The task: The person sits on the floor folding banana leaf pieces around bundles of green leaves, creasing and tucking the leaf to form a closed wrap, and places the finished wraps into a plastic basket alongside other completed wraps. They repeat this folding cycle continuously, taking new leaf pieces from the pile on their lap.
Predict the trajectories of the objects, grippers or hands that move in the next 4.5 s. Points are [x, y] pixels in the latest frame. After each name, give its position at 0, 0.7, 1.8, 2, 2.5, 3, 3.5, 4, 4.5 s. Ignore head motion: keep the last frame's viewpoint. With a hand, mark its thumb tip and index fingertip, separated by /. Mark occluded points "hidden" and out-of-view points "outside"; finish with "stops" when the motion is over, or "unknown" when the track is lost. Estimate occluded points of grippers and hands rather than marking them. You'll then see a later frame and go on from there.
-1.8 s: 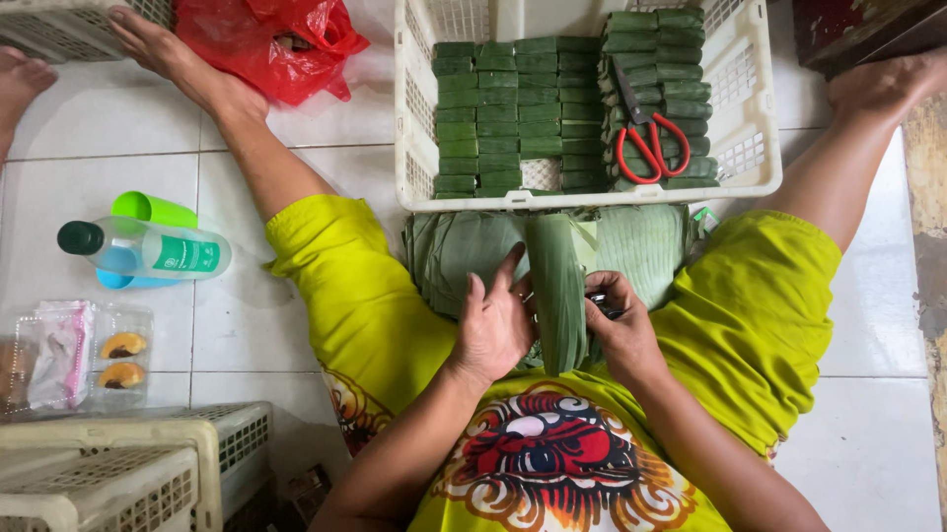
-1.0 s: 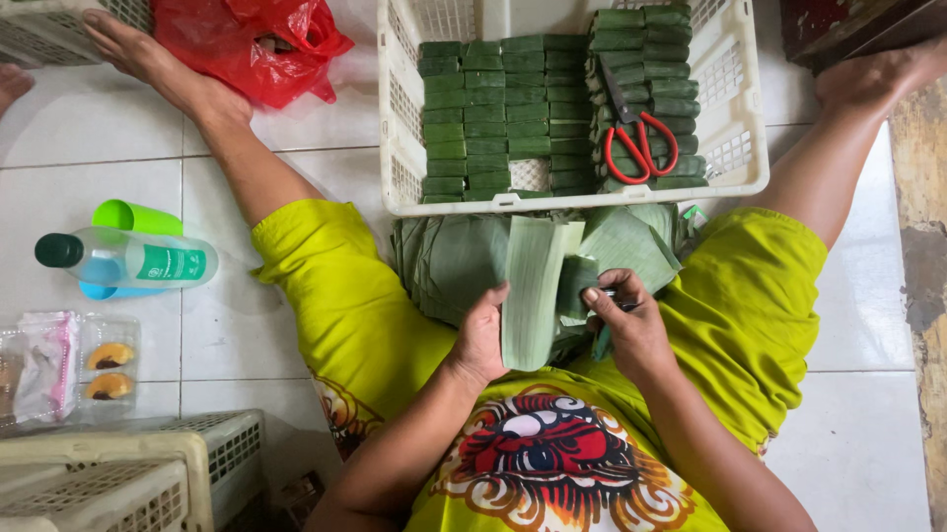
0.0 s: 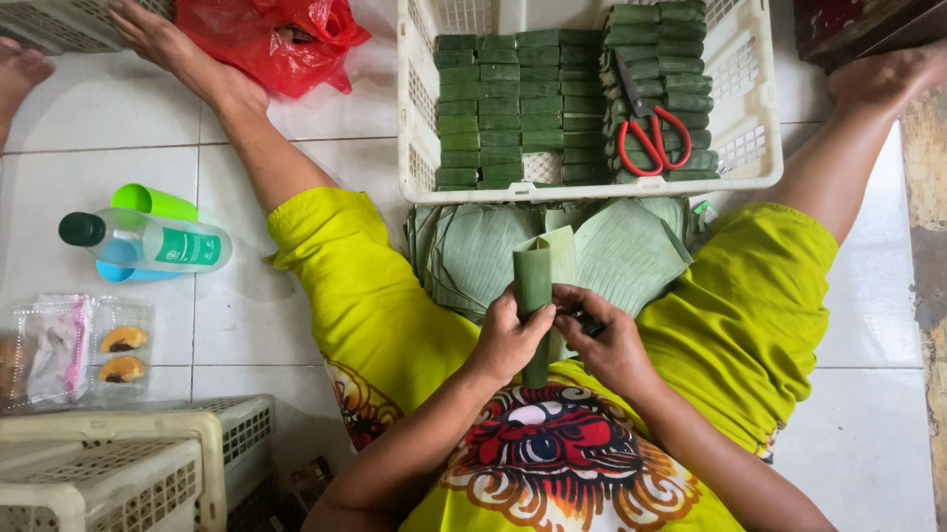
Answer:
banana leaf wrapper sheet: [536, 307] [546, 320] [544, 373] [551, 369] [552, 375] [531, 361] [501, 388] [502, 392] [505, 377]
small teal stapler: [587, 321] [583, 321] [574, 326] [590, 324] [593, 323] [591, 361] [559, 360] [558, 366] [553, 352]
left hand: [550, 306]/[548, 285] [545, 309]/[538, 283] [526, 315]/[534, 305] [525, 301]/[532, 300] [548, 320]/[541, 313] [532, 296]/[545, 307] [533, 329]/[527, 333] [539, 337]/[532, 339] [528, 321]/[525, 330]
right hand: [560, 319]/[558, 291] [558, 326]/[558, 299] [548, 324]/[550, 310] [558, 318]/[556, 310] [566, 318]/[572, 313] [575, 320]/[568, 314] [541, 384]/[551, 328] [544, 387]/[556, 341] [547, 356]/[545, 318]

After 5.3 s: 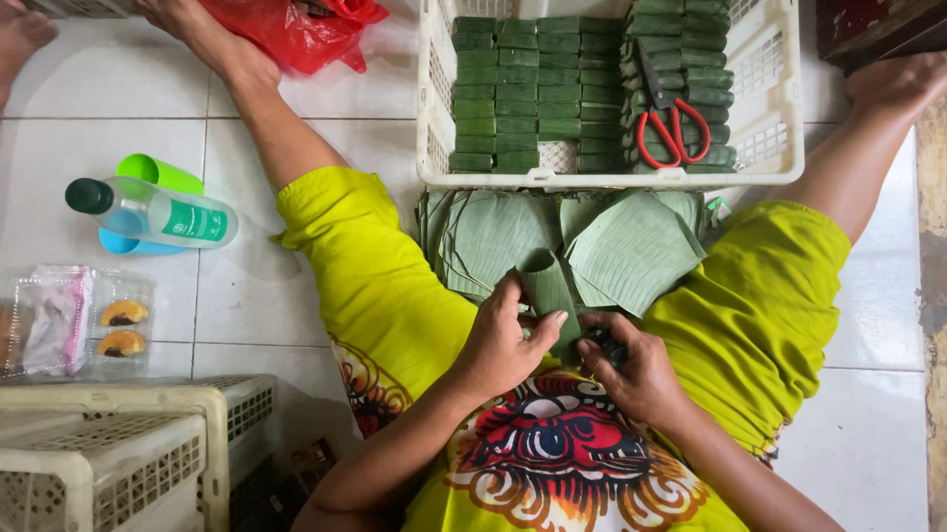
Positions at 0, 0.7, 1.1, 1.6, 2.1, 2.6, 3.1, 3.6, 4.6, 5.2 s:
banana leaf wrapper sheet: [550, 303] [554, 368] [555, 373] [557, 375] [543, 352] [524, 364] [526, 372] [516, 376] hidden hidden
small teal stapler: [608, 347] [602, 330] [591, 346] [595, 344] [598, 354] [568, 352] [558, 358] [554, 351] [600, 303] [606, 326]
left hand: [565, 320]/[546, 280] [543, 335]/[549, 326] [547, 335]/[538, 321] [557, 341]/[545, 339] [538, 310]/[551, 316] [531, 323]/[533, 324] [537, 334]/[537, 331] [533, 332]/[531, 333] [320, 334]/[319, 302] [527, 266]/[522, 264]
right hand: [586, 345]/[586, 320] [567, 324]/[567, 320] [559, 346]/[563, 331] [568, 338]/[571, 327] [577, 319]/[573, 319] [546, 376]/[558, 312] [543, 376]/[555, 335] [542, 364]/[554, 339] [574, 296]/[583, 294] [579, 294]/[572, 297]

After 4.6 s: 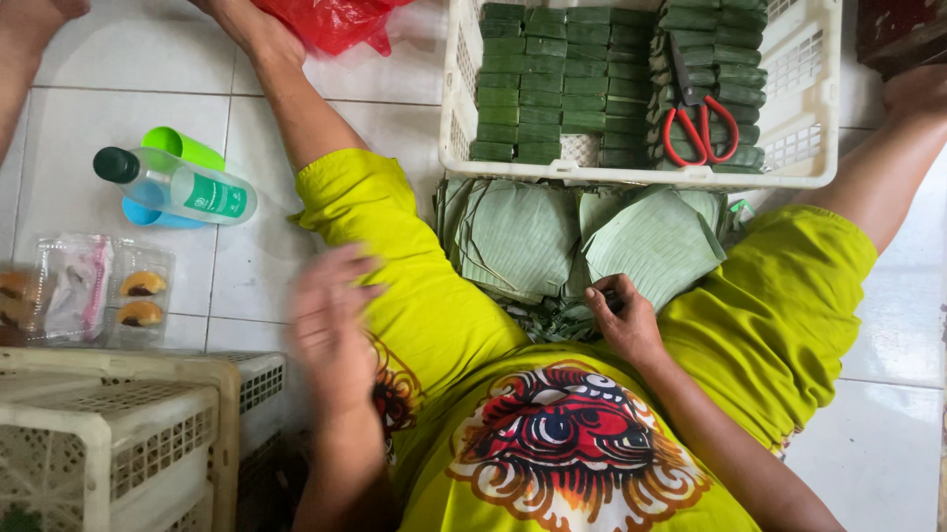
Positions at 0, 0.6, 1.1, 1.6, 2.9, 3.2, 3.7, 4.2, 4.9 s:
narrow banana leaf piece: hidden [531, 237] [588, 272] [570, 294] [555, 307] [554, 303] [554, 257] [550, 264] [564, 285]
small rolled green leaf bundle: hidden hidden hidden hidden [574, 202] [575, 194] [568, 267] [552, 288] hidden
small teal stapler: [613, 301] [617, 325] [610, 332] hidden hidden hidden [603, 243] hidden hidden
left hand: [334, 315]/[335, 283] [541, 260]/[536, 257] [539, 268]/[538, 259] [566, 281]/[580, 276] [550, 294]/[568, 297] [550, 289]/[568, 293] [543, 274]/[556, 271] [543, 275]/[549, 271] [557, 302]/[568, 297]
right hand: [587, 293]/[596, 291] [592, 291]/[585, 294] [585, 304]/[578, 297] [576, 322]/[566, 311] [583, 215]/[578, 199] [583, 204]/[582, 184] [583, 269]/[581, 243] [577, 287]/[575, 269] [583, 307]/[596, 286]

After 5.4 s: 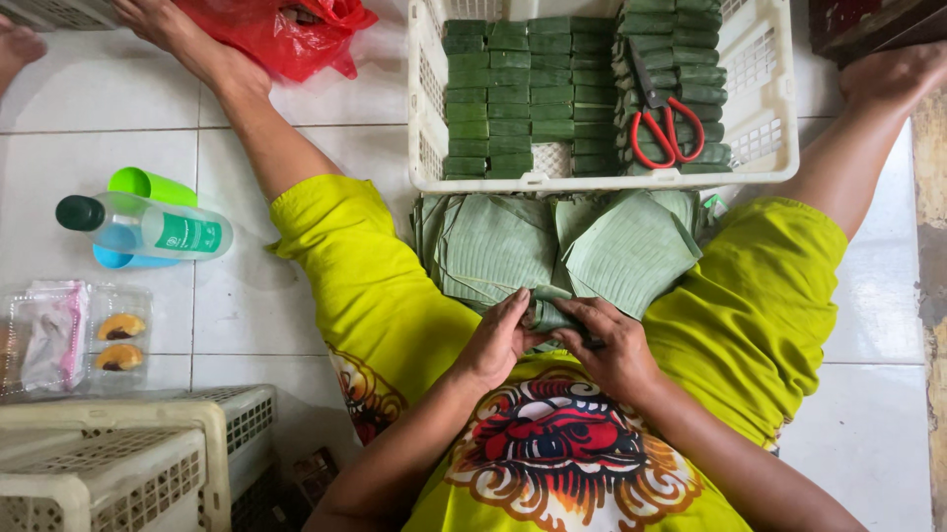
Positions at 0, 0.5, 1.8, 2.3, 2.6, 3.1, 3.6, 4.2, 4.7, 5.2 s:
narrow banana leaf piece: [549, 310] [552, 333] hidden hidden hidden hidden hidden hidden hidden hidden
banana leaf wrapper sheet: [630, 251] [630, 251] [565, 294] [541, 301] [537, 303] [549, 316] [556, 340] [564, 359] [569, 376] [570, 374]
small teal stapler: hidden [580, 333] [607, 295] [621, 304] [580, 323] [587, 323] [602, 332] [605, 346] [608, 324] [624, 329]
left hand: [525, 302]/[543, 303] [552, 325]/[545, 328] [546, 281]/[540, 251] [549, 308]/[550, 288] [553, 310]/[546, 270] [551, 312]/[551, 284] [565, 326]/[551, 279] [555, 294]/[562, 288] [561, 311]/[569, 299] [563, 308]/[565, 303]
right hand: [558, 337]/[558, 303] [560, 346]/[556, 313] [576, 290]/[573, 274] [590, 294]/[584, 278] [550, 328]/[555, 290] [556, 328]/[562, 298] [567, 296]/[565, 293] [577, 291]/[576, 299] [583, 323]/[584, 310] [589, 331]/[585, 321]

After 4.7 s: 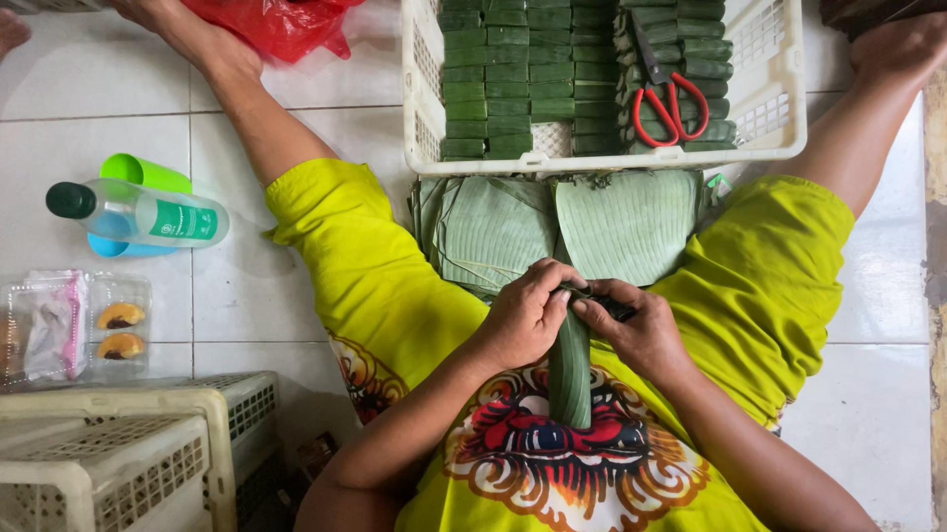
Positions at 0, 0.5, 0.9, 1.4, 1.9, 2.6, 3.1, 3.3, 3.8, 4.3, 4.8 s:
banana leaf wrapper sheet: [570, 359] [571, 358] [568, 361] [526, 344] [509, 366] [505, 383] [516, 355] [527, 330] [556, 318] [547, 341] [546, 365]
small teal stapler: [610, 307] [625, 312] [615, 307] [582, 341] [569, 342] [558, 346] [579, 323] [603, 301] [604, 330] [605, 333] [571, 345]
left hand: [562, 294]/[570, 282] [563, 291]/[566, 286] [572, 295]/[565, 294] [536, 277]/[543, 291] [542, 311]/[534, 311] [554, 329]/[540, 328] [543, 303]/[542, 313] [526, 297]/[555, 284] [560, 322]/[548, 279] [541, 298]/[547, 289] [528, 327]/[528, 320]
right hand: [584, 306]/[585, 293] [590, 314]/[586, 304] [583, 301]/[584, 295] [570, 325]/[564, 304] [545, 369]/[556, 310] [544, 364]/[571, 341] [559, 331]/[562, 289] [576, 305]/[581, 273] [576, 325]/[581, 312] [566, 301]/[563, 290] [551, 344]/[554, 308]

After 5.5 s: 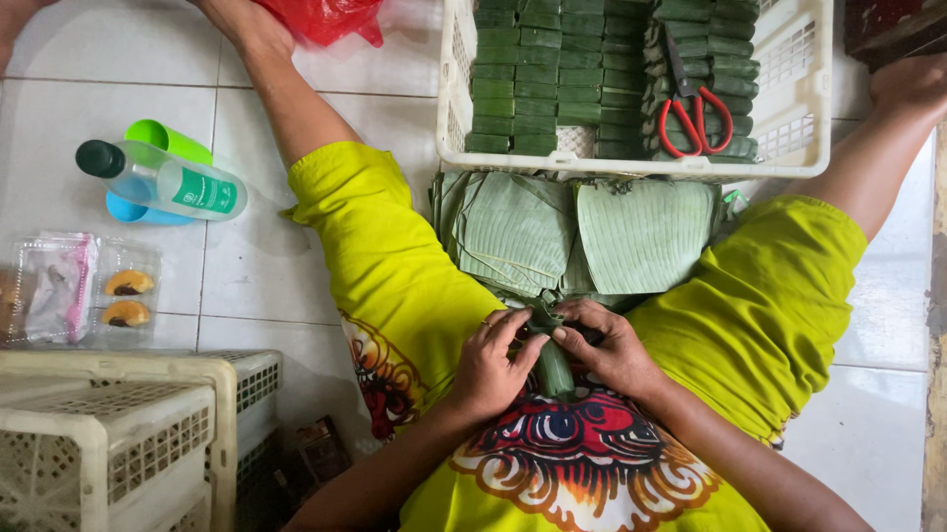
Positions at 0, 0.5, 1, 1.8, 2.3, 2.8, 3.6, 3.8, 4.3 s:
banana leaf wrapper sheet: [550, 359] [552, 361] [545, 332] [523, 358] [524, 367] [406, 303] hidden hidden hidden
small teal stapler: [586, 334] [587, 331] [601, 309] [559, 348] [553, 341] [591, 310] [573, 272] [552, 227] [567, 234]
left hand: [543, 336]/[528, 310] [546, 329]/[537, 324] [535, 288]/[549, 300] [537, 315]/[533, 317] [541, 317]/[535, 319] [385, 272]/[405, 267] [495, 242]/[466, 223] [495, 243]/[460, 224] [492, 226]/[484, 216]
right hand: [558, 334]/[557, 320] [557, 327]/[560, 316] [574, 303]/[581, 304] [537, 364]/[548, 314] [541, 354]/[562, 333] [572, 313]/[580, 295] [556, 268]/[564, 259] [541, 217]/[545, 213] [540, 234]/[550, 207]

